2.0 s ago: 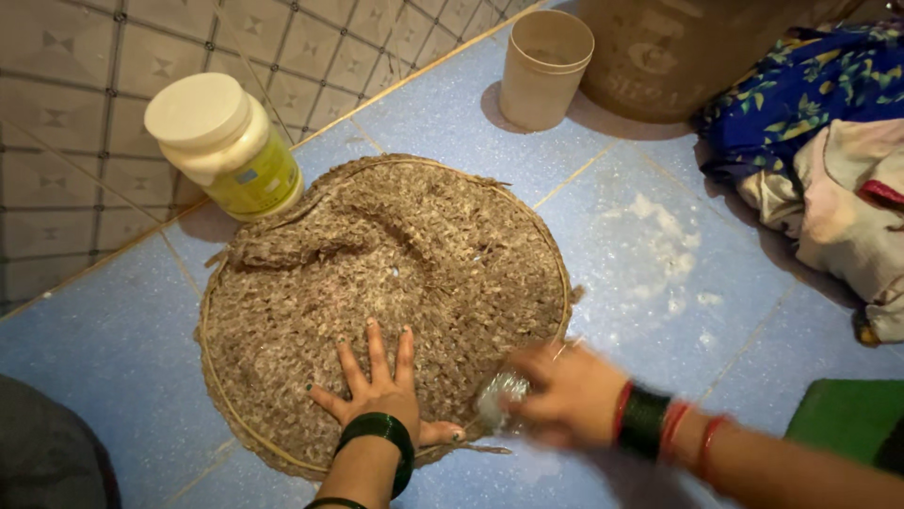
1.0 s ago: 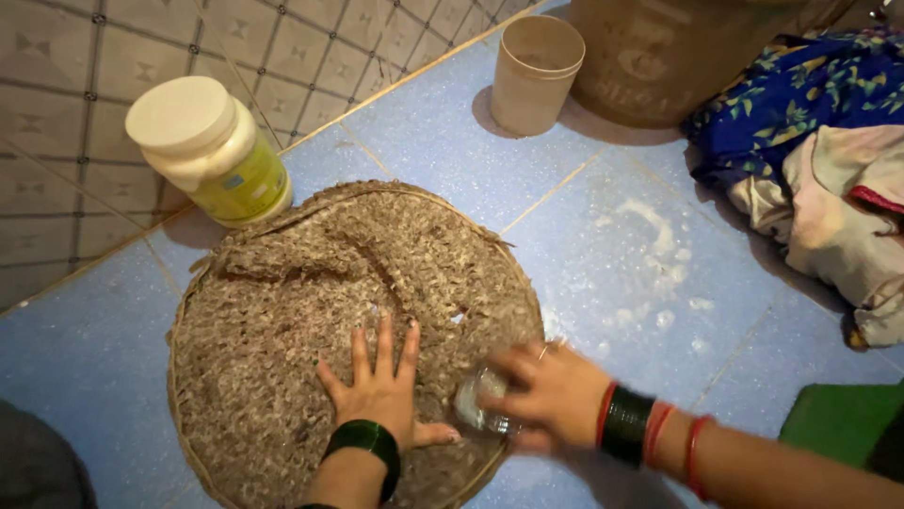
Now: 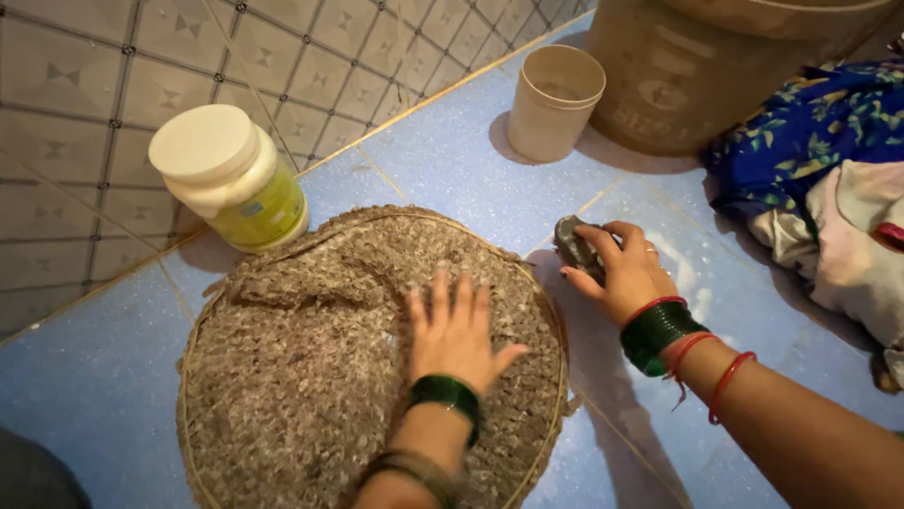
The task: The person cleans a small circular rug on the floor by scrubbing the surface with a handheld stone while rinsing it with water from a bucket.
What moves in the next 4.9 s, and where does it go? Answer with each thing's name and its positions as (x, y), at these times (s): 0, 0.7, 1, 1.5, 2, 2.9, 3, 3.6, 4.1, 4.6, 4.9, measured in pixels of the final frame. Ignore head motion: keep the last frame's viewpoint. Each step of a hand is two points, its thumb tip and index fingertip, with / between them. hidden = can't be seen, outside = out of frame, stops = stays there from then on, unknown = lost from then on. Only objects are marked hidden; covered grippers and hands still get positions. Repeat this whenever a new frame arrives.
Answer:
round brown woven rug: (374, 370) (397, 362) (400, 358) (397, 370) (395, 361) (469, 83) (438, 100) (451, 308) (457, 306) (430, 314) (414, 308)
dark gray oval scrubber: (588, 250) (553, 266) (504, 284) (612, 260) (642, 266) stops
left hand: (525, 347)/(483, 277) (484, 380)/(430, 306) (488, 383)/(433, 302) (470, 320)/(432, 284) (364, 233)/(346, 198) outside (258, 24)/outside (383, 346)/(373, 312) (315, 243)/(303, 279) (395, 300)/(364, 239) (488, 369)/(451, 295)
right hand: (568, 276)/(581, 232) (545, 302)/(540, 257) (512, 325)/(505, 278) (596, 285)/(601, 235) (499, 271)/(511, 239) outside (654, 76)/(650, 41) (518, 375)/(521, 336) (435, 373)/(459, 298) (513, 296)/(531, 271) (556, 298)/(578, 286)

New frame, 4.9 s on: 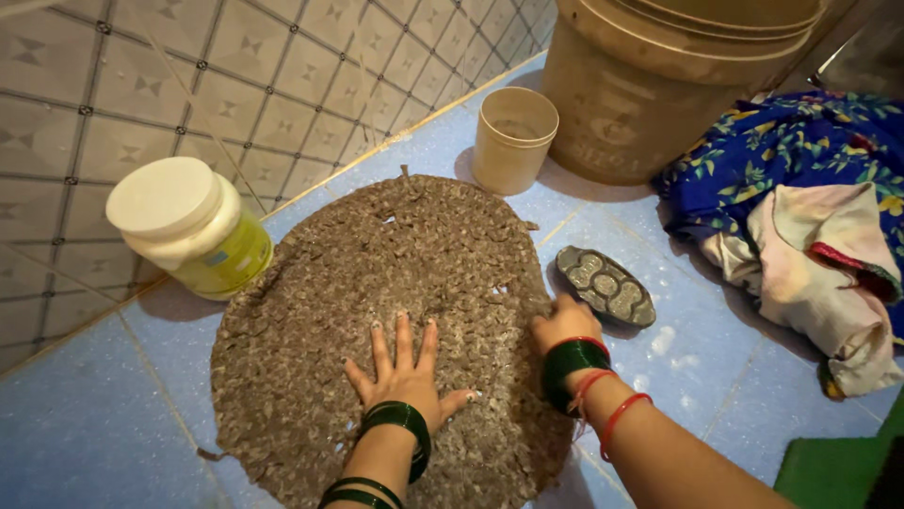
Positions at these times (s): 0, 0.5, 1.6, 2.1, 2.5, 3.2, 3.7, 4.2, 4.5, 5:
round brown woven rug: (393, 339) (384, 340) (402, 344) (402, 341) (413, 342) (411, 332) (414, 328) stops
dark gray oval scrubber: (605, 286) (605, 286) (631, 276) (387, 446) (508, 326) (432, 404) (450, 439) (420, 434) (272, 450) (301, 443)
left hand: (468, 397)/(429, 325) (469, 394)/(430, 322) (470, 403)/(435, 347) (356, 434)/(330, 386) (371, 408)/(346, 387) (461, 444)/(457, 370) (497, 447)/(472, 385) (469, 432)/(415, 385) (324, 452)/(287, 401) (350, 449)/(322, 392)
right hand: (532, 321)/(552, 308) (478, 324)/(498, 284) (605, 300)/(634, 260) (388, 485)/(380, 407) (499, 336)/(522, 296) (483, 410)/(489, 360) (493, 416)/(489, 362) stops

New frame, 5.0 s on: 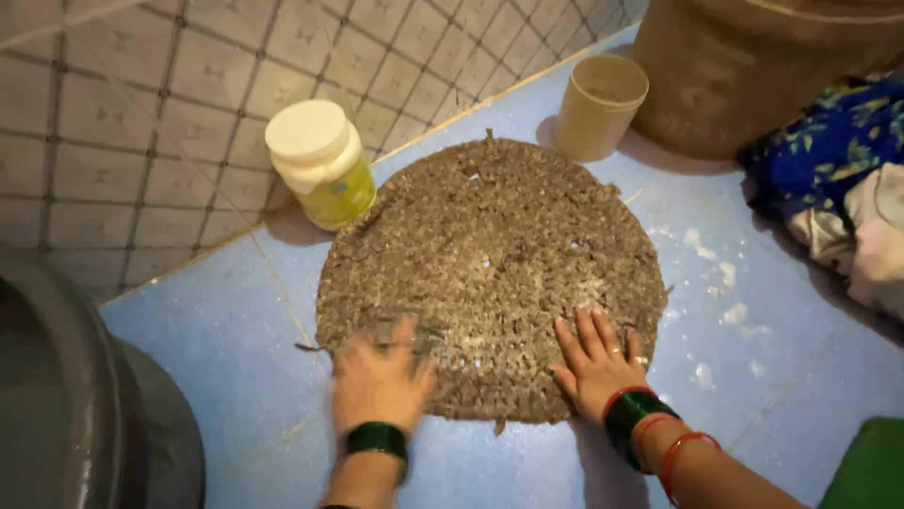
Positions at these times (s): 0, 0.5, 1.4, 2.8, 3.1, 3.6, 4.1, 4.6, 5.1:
round brown woven rug: (489, 280) (483, 280) (482, 285) (484, 286) (481, 287) (489, 284) (520, 303) (518, 308) (507, 310)
dark gray oval scrubber: (398, 348) (462, 338) (480, 269) (432, 247) (463, 259) (378, 288) (483, 318) (496, 335) (478, 328)
left hand: (428, 372)/(407, 321) (492, 369)/(473, 317) (510, 300)/(487, 262) (468, 262)/(439, 224) (493, 291)/(474, 246) (414, 307)/(385, 264) (514, 344)/(492, 294) (515, 360)/(497, 302) (491, 352)/(476, 296)
right hand: (555, 369)/(562, 322) (549, 370)/(557, 321) (528, 327)/(540, 278) (529, 331)/(550, 284) (531, 336)/(546, 285) (454, 376)/(456, 361) (530, 362)/(532, 321) (528, 344)/(535, 302) (516, 347)/(531, 299)

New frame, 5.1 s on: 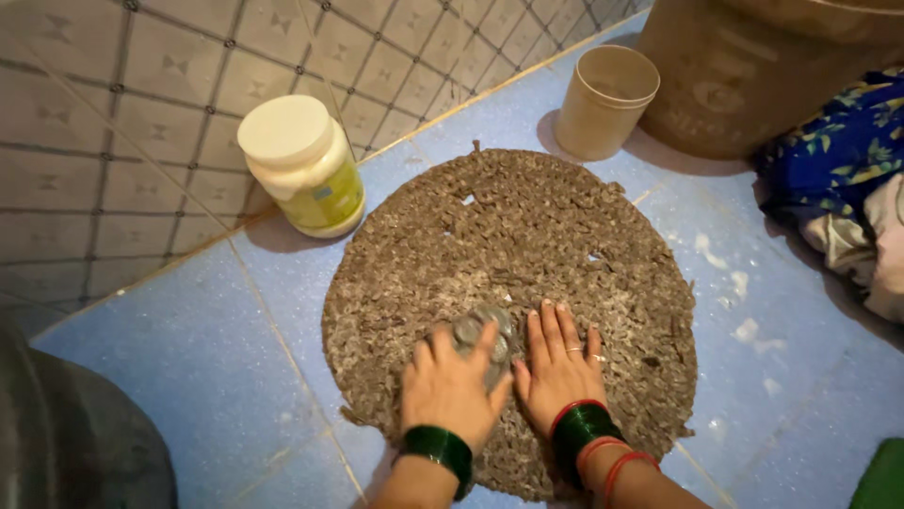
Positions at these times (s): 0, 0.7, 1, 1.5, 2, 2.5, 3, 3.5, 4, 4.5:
round brown woven rug: (508, 322) (507, 322) (507, 325) (508, 325) (523, 320) (529, 354) stops
dark gray oval scrubber: (477, 346) (402, 286) (452, 281) (401, 263) (349, 277) (459, 318) (374, 296) (347, 284) (355, 267) (360, 258)
left hand: (492, 373)/(475, 311) (438, 312)/(415, 270) (489, 317)/(465, 271) (440, 289)/(411, 251) (385, 297)/(356, 250) (499, 352)/(476, 292) (411, 323)/(379, 283) (390, 303)/(354, 259) (391, 283)/(359, 241) (405, 276)/(378, 230)
right hand: (518, 362)/(534, 310) (518, 364)/(536, 316) (517, 366)/(533, 311) (518, 370)/(533, 316) (429, 388)/(420, 349) (524, 367)/(527, 329) (518, 372)/(538, 319) stops

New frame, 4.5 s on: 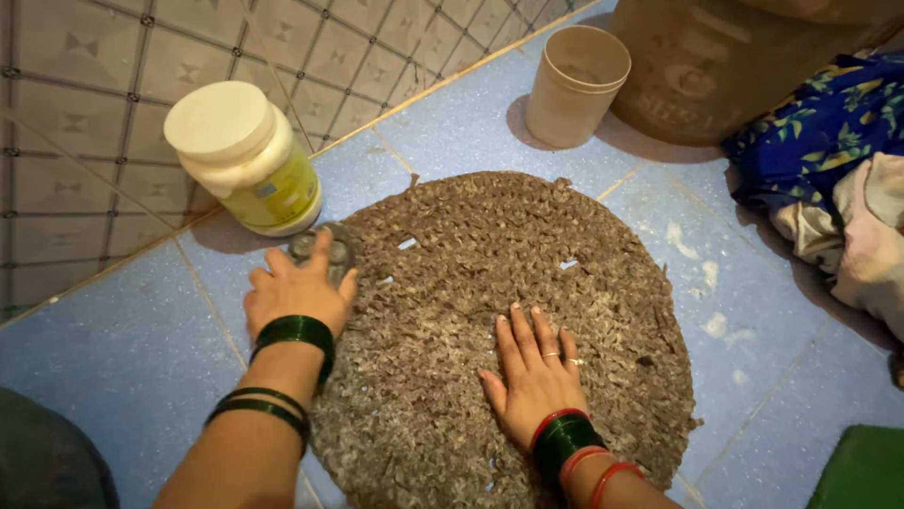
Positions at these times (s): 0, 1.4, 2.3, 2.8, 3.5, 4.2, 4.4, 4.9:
round brown woven rug: (500, 348) (485, 350) (506, 352) (497, 353) (497, 388) (494, 381) (486, 383) (484, 378)
dark gray oval scrubber: (318, 257) (458, 283) (345, 278) (323, 279) (262, 305) (398, 269) (465, 309) (482, 308)
left hand: (368, 275)/(337, 226) (484, 312)/(458, 259) (380, 303)/(357, 250) (362, 305)/(331, 252) (318, 319)/(283, 275) (441, 301)/(411, 264) (488, 345)/(481, 284) (505, 340)/(494, 280)
right hand: (486, 373)/(502, 316) (499, 359)/(534, 289) (499, 334)/(534, 281) (391, 479)/(376, 408) (497, 345)/(514, 298) (500, 347)/(522, 297) (517, 348)/(538, 291) (520, 351)/(540, 299)

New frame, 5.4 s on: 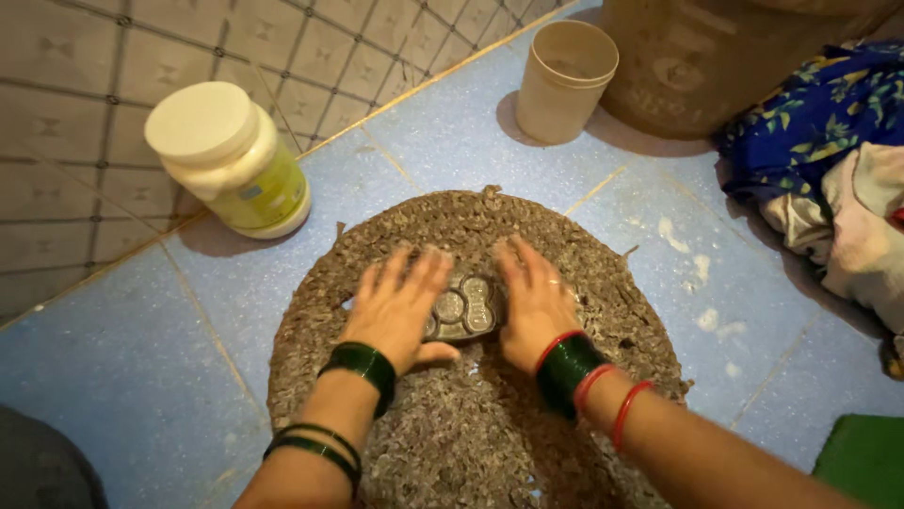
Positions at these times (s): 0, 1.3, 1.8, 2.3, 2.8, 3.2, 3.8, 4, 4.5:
round brown woven rug: (477, 368) (475, 350) (476, 348) (471, 347) (464, 356) (461, 356) (417, 355) (419, 356) (411, 354)
dark gray oval scrubber: (452, 307) (379, 269) (380, 294) (423, 341) (474, 343) (572, 261) (546, 300) (564, 284) (653, 270)
left hand: (459, 351)/(446, 248) (413, 359)/(320, 276) (401, 355)/(319, 280) (405, 342)/(336, 259) (475, 403)/(415, 314) (476, 395)/(433, 309) (460, 432)/(405, 324) (462, 429)/(408, 323) (456, 426)/(404, 322)
right hand: (513, 307)/(518, 230) (382, 315)/(371, 256) (385, 342)/(370, 285) (446, 370)/(427, 325) (491, 378)/(476, 306) (551, 301)/(557, 235) (543, 343)/(537, 276) (547, 317)/(557, 259) (630, 298)/(651, 244)

